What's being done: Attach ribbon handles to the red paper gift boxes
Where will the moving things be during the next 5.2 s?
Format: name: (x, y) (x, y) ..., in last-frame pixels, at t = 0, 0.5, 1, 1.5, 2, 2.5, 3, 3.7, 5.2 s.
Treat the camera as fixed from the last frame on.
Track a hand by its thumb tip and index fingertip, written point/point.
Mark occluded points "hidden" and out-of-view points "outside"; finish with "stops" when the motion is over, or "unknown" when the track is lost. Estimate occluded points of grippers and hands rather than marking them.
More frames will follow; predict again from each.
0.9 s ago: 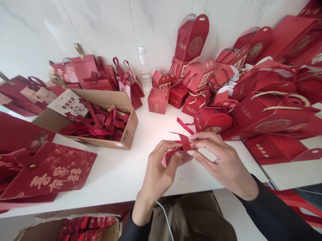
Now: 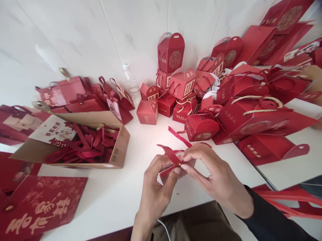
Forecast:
red paper gift box with gold characters: (174, 171) (172, 171) (181, 177) (183, 176) (182, 174) (179, 174) (182, 173) (184, 178) (184, 178)
red strap handle: (171, 155) (169, 155) (170, 172) (170, 172) (173, 169) (176, 167) (176, 164) (174, 172) (181, 169)
left hand: (178, 167)/(181, 163) (181, 167)/(181, 164) (186, 184)/(187, 179) (188, 185)/(187, 178) (187, 181)/(183, 177) (185, 179)/(180, 177) (184, 178)/(181, 175) (188, 184)/(184, 180) (187, 182)/(181, 179)
right hand: (185, 161)/(183, 161) (186, 164)/(186, 166) (181, 163)/(164, 157) (179, 160)/(174, 162) (180, 156)/(176, 159) (182, 162)/(180, 162) (183, 159)/(179, 157) (183, 172)/(180, 174) (189, 166)/(182, 171)

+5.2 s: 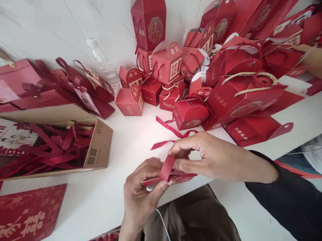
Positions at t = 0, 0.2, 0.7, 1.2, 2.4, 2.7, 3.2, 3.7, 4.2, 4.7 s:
red strap handle: (167, 167) (167, 167) (168, 177) (179, 201) (188, 223) (187, 223) (186, 224) (185, 224) (181, 219) (180, 211)
left hand: (174, 181)/(168, 179) (173, 180)/(167, 180) (169, 178)/(163, 171) (172, 191)/(169, 184) (180, 211)/(176, 198) (180, 211)/(176, 196) (181, 211)/(178, 207) (183, 215)/(179, 209) (182, 211)/(179, 211) (180, 206)/(176, 207)
right hand: (175, 164)/(168, 171) (174, 165)/(167, 173) (175, 174)/(165, 178) (187, 185)/(176, 189) (192, 202)/(180, 202) (193, 202)/(182, 203) (190, 204)/(183, 205) (192, 206)/(185, 205) (190, 209)/(184, 203) (188, 199)/(181, 199)

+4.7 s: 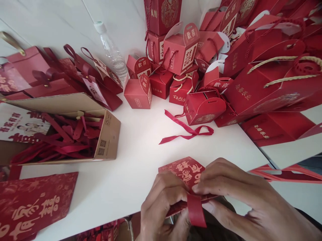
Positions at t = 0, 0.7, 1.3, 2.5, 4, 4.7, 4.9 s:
red strap handle: (196, 210) (198, 214) (195, 214) (190, 207) (209, 234) (187, 198) (180, 189)
left hand: (194, 205)/(191, 205) (196, 206)/(198, 196) (192, 205)/(193, 203) (186, 195)/(188, 197) (194, 218)/(197, 215) (188, 199)/(194, 189) (182, 192)/(189, 188)
right hand: (204, 198)/(198, 197) (206, 202)/(201, 202) (205, 202)/(203, 201) (202, 190)/(201, 195) (217, 204)/(210, 210) (194, 204)/(190, 189) (203, 183)/(203, 180)

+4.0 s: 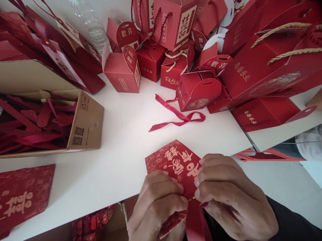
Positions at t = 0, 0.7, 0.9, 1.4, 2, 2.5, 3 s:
red paper gift box with gold characters: (177, 169) (167, 163) (171, 162) (167, 164) (166, 176) (168, 174) (166, 177)
red strap handle: (196, 222) (175, 188) (168, 178) (167, 173) (165, 166) (166, 165) (169, 172)
left hand: (181, 206)/(185, 204) (176, 187)/(183, 178) (170, 180)/(177, 177) (170, 173)/(168, 163) (167, 173)/(169, 168) (172, 172)/(172, 167) (172, 178)/(175, 162)
right hand: (206, 191)/(199, 198) (183, 197)/(178, 181) (193, 174)/(194, 171) (158, 182)/(148, 150) (182, 167)/(175, 174) (183, 165)/(181, 174) (182, 167)/(177, 173)

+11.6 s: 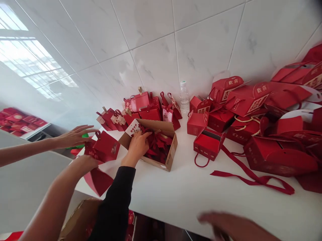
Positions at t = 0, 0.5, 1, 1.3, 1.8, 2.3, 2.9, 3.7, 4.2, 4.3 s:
small red ribbon piece: hidden hidden hidden hidden hidden (149, 146) (154, 151) (200, 166) (210, 181) (210, 184)
left hand: (147, 139)/(144, 134) (148, 143)/(149, 141) (150, 149)/(153, 150) (154, 152)/(156, 151) (155, 153)/(156, 154) (150, 147)/(154, 146) (151, 150)/(156, 148) (202, 169)/(203, 161) (213, 183)/(205, 172) (211, 183)/(202, 172)

